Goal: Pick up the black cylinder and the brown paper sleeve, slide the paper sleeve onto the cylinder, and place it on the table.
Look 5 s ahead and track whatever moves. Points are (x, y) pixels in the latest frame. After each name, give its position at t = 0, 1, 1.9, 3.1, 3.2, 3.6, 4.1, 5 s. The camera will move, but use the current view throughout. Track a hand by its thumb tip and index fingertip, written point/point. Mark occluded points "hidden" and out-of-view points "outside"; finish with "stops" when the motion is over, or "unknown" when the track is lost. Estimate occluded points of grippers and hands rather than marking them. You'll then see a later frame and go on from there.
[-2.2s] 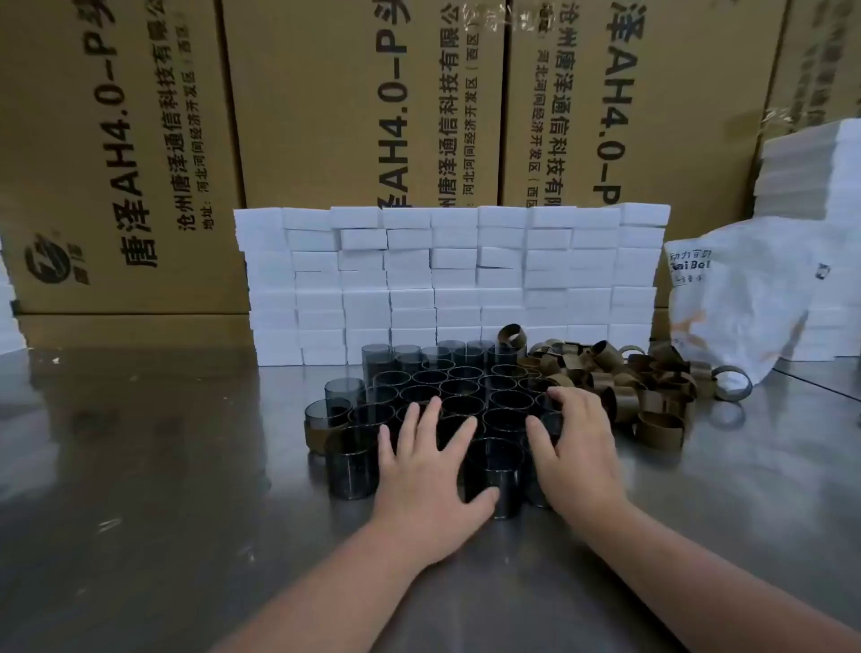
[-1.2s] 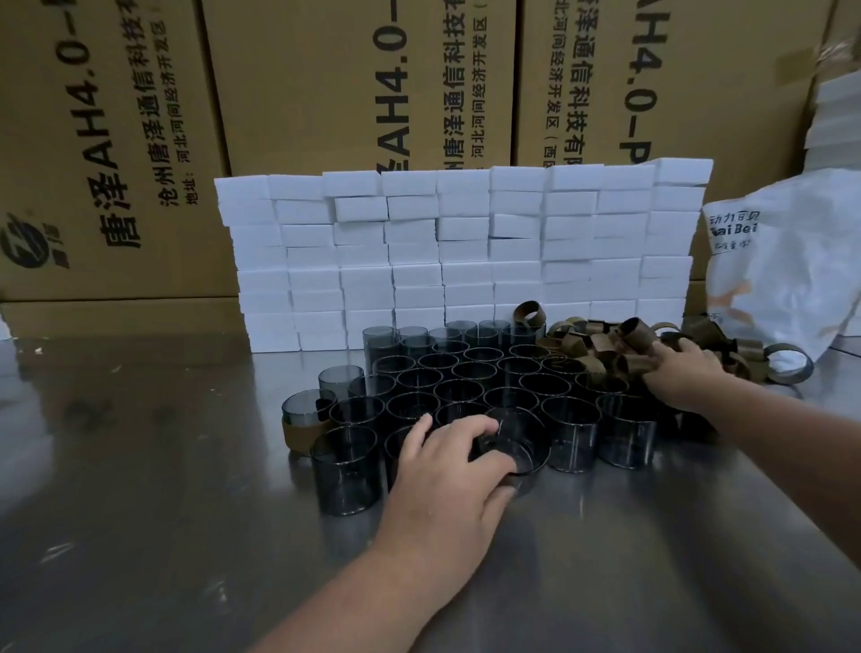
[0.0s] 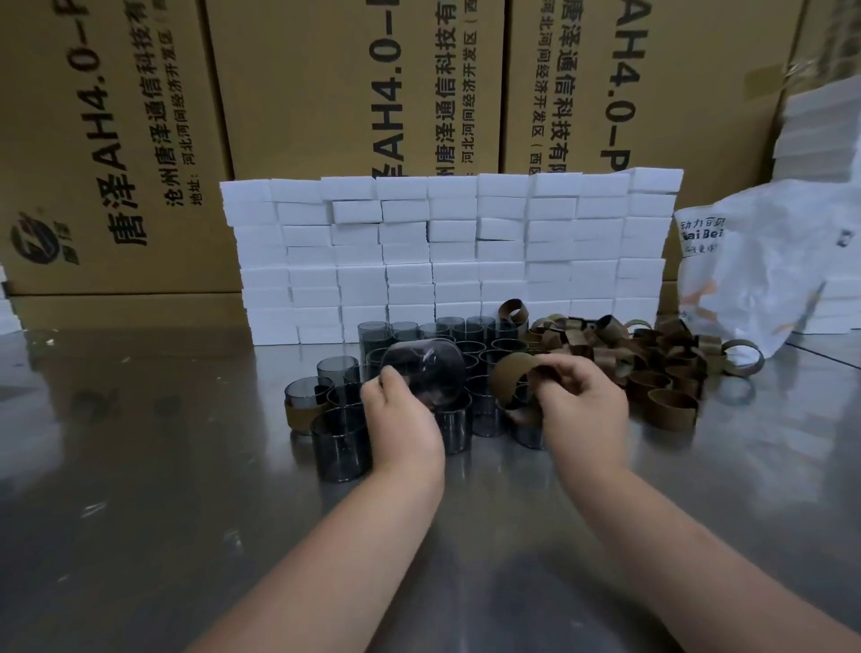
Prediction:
black translucent cylinder: (428, 372) (467, 394) (482, 389) (484, 387) (485, 387) (485, 395) (485, 396) (505, 439)
brown paper sleeve: (518, 381) (502, 435) (490, 392) (483, 373) (484, 372) (485, 371) (485, 370) (507, 437)
left hand: (383, 362)/(405, 369) (435, 384)/(437, 390) (468, 410)/(450, 352) (456, 382)/(459, 355) (459, 373)/(463, 356) (453, 377)/(467, 376) (459, 372)/(445, 354) (482, 416)/(502, 397)
right hand: (531, 370)/(529, 358) (513, 426)/(499, 360) (493, 421)/(502, 358) (490, 423)/(501, 360) (489, 421)/(500, 360) (499, 413)/(496, 370) (495, 409)/(501, 372) (535, 394)/(500, 418)

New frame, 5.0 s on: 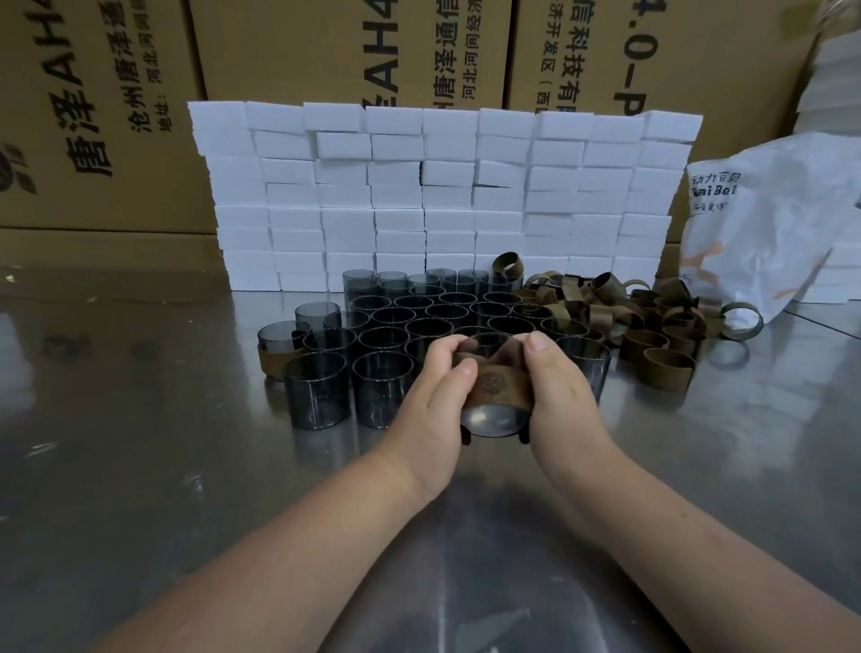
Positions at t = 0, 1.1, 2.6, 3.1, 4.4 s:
black translucent cylinder: (494, 386) (477, 407) (474, 406) (488, 423) (479, 388)
brown paper sleeve: (496, 385) (481, 404) (474, 393) (487, 425) (482, 400)
left hand: (470, 361)/(492, 343) (436, 335)/(456, 379) (421, 322)/(446, 391) (473, 354)/(489, 401) (404, 392)/(403, 369)
right hand: (531, 338)/(489, 366) (504, 351)/(494, 400) (513, 336)/(456, 377) (479, 360)/(489, 407) (513, 362)/(511, 375)

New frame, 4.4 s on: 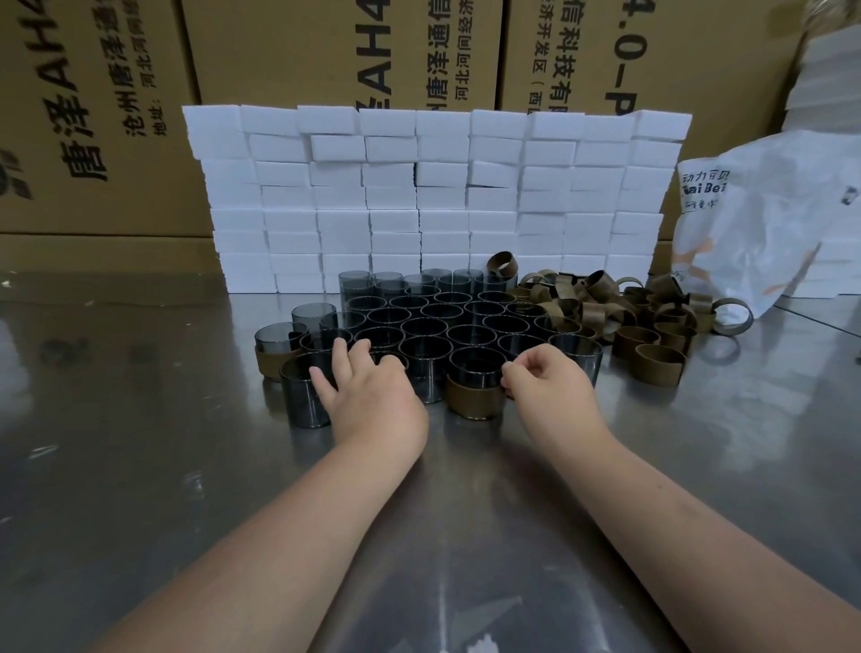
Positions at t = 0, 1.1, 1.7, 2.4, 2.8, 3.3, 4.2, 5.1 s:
black translucent cylinder: hidden hidden (407, 350) (425, 341) (446, 329) (460, 334) (465, 327) (472, 357)
brown paper sleeve: (657, 364) (646, 357) (643, 268) (459, 369) (479, 352) (465, 332) (468, 319) (472, 346)
left hand: (400, 391)/(399, 368) (450, 388)/(445, 380) (382, 335)/(389, 349) (389, 322)/(407, 327) (407, 325)/(429, 296) (445, 348)/(427, 298) (428, 328)/(434, 298) (442, 340)/(450, 303)
right hand: (506, 360)/(504, 372) (649, 353)/(661, 313) (653, 258)/(652, 265) (482, 359)/(458, 305) (493, 355)/(461, 322) (473, 364)/(460, 320) (479, 363)/(475, 309) (514, 316)/(458, 314)

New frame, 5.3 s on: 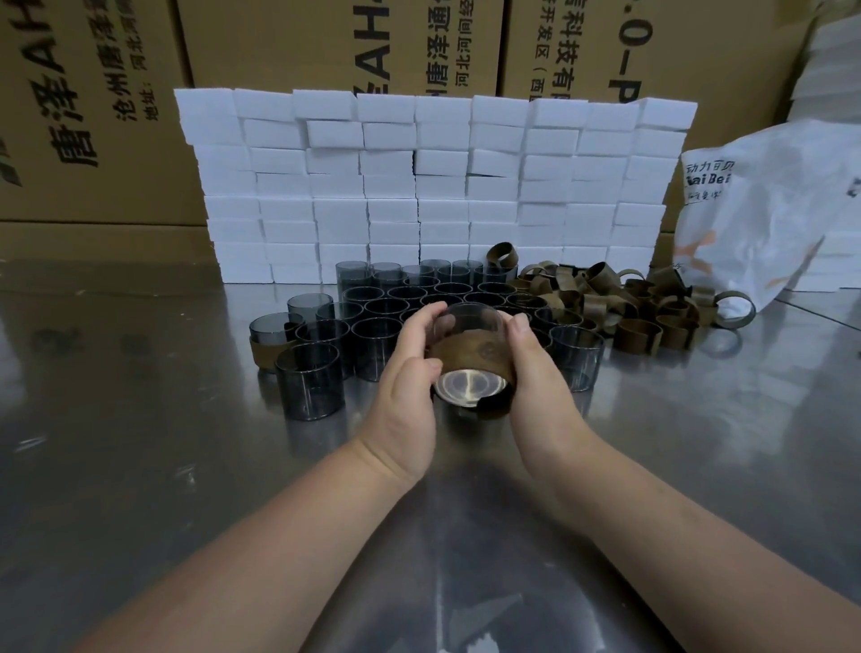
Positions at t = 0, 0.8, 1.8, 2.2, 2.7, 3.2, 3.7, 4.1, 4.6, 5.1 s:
black translucent cylinder: (471, 355) (471, 372) (470, 400) (471, 403) (470, 404) (433, 385) (429, 377) (426, 372) (414, 389) (408, 383)
brown paper sleeve: (472, 353) (471, 376) (469, 389) (470, 391) (469, 391) (437, 378) (435, 384) (434, 388) (417, 408) (395, 406)
black translucent cylinder: (311, 381) (311, 381) (311, 381) (311, 381) (311, 381) (311, 381) (311, 381) (311, 381) (333, 361) (359, 339)
left hand: (438, 358)/(458, 299) (439, 343)/(466, 333) (439, 345)/(447, 384) (443, 347)/(440, 385) (446, 346)/(448, 388) (399, 339)/(397, 369) (444, 356)/(448, 359) (445, 372)/(437, 357) (357, 360)/(354, 345) (332, 367)/(332, 328)
right hand: (504, 312)/(455, 312) (514, 300)/(465, 332) (493, 325)/(489, 382) (486, 319)/(488, 373) (490, 325)/(487, 377) (515, 319)/(475, 339) (506, 327)/(476, 356) (504, 328)/(478, 356) (509, 329)/(482, 357) (406, 413)/(395, 420)

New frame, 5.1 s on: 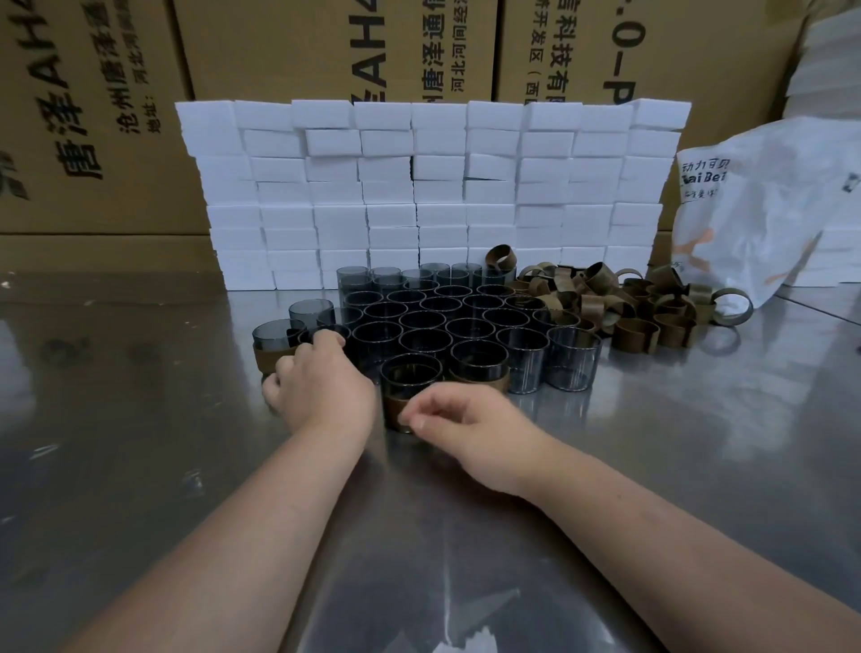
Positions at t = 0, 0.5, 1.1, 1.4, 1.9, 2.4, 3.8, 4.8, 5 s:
black translucent cylinder: (408, 386) (412, 376) (389, 375) (375, 375) (342, 374) stops
brown paper sleeve: (396, 409) hidden hidden hidden (341, 391) stops
black translucent cylinder: (362, 341) (387, 319) (412, 348) (427, 355) (463, 353) (433, 355) (424, 332) (460, 329) (459, 324)
brown paper sleeve: (634, 335) (634, 335) (634, 335) (634, 335) (634, 335) (628, 335) (474, 365) (473, 339) (465, 332)
left hand: (334, 372)/(332, 333) (351, 315)/(342, 298) (373, 314)/(380, 318) (355, 306)/(398, 316) (447, 346)/(465, 357) (403, 345)/(434, 338) (406, 332)/(410, 290) (458, 348)/(428, 284) (438, 350)/(421, 281)
right hand: (406, 416)/(395, 423) (402, 426)/(382, 413) (423, 396)/(414, 388) (420, 401)/(416, 341) (549, 312)/(524, 307) (627, 328)/(651, 284) (484, 347)/(461, 309) (467, 340)/(443, 338) (457, 364)/(452, 320)

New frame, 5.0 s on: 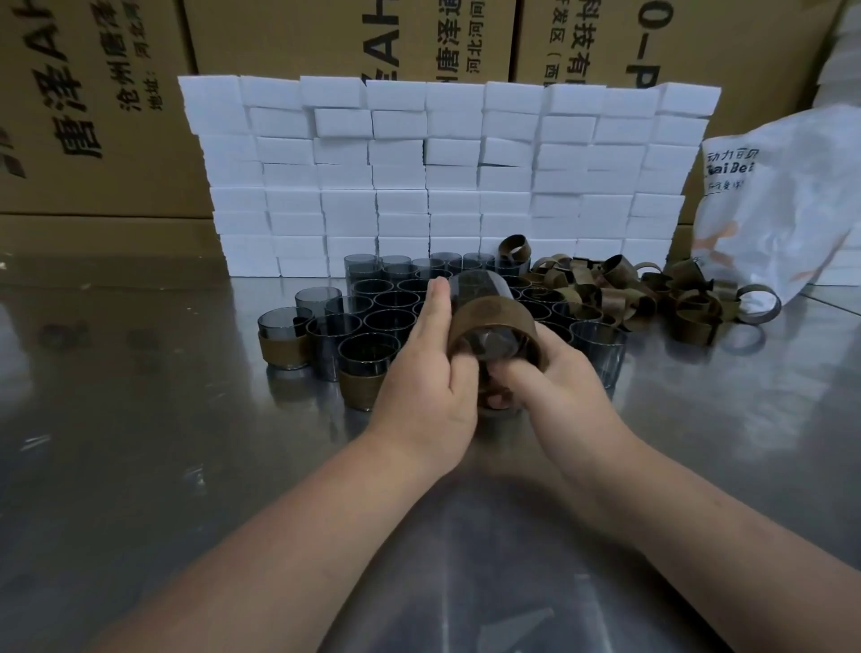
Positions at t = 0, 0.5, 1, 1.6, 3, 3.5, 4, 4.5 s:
black translucent cylinder: (486, 315) (484, 317) (489, 325) (490, 331) (484, 348) (476, 353) (471, 361) (463, 374)
brown paper sleeve: (492, 324) (491, 322) (494, 322) (495, 319) (487, 346) (480, 351) (471, 355) (462, 359)
left hand: (462, 343)/(442, 269) (455, 347)/(448, 267) (454, 354)/(459, 275) (466, 359)/(479, 285) (444, 301)/(506, 305) (441, 316)/(469, 302) (443, 315)/(479, 328) (422, 312)/(450, 336)
right hand: (483, 359)/(475, 311) (492, 370)/(477, 326) (504, 371)/(479, 350) (494, 367)/(486, 363) (496, 355)/(504, 285) (508, 352)/(473, 311) (507, 354)/(472, 329) (481, 359)/(462, 340)

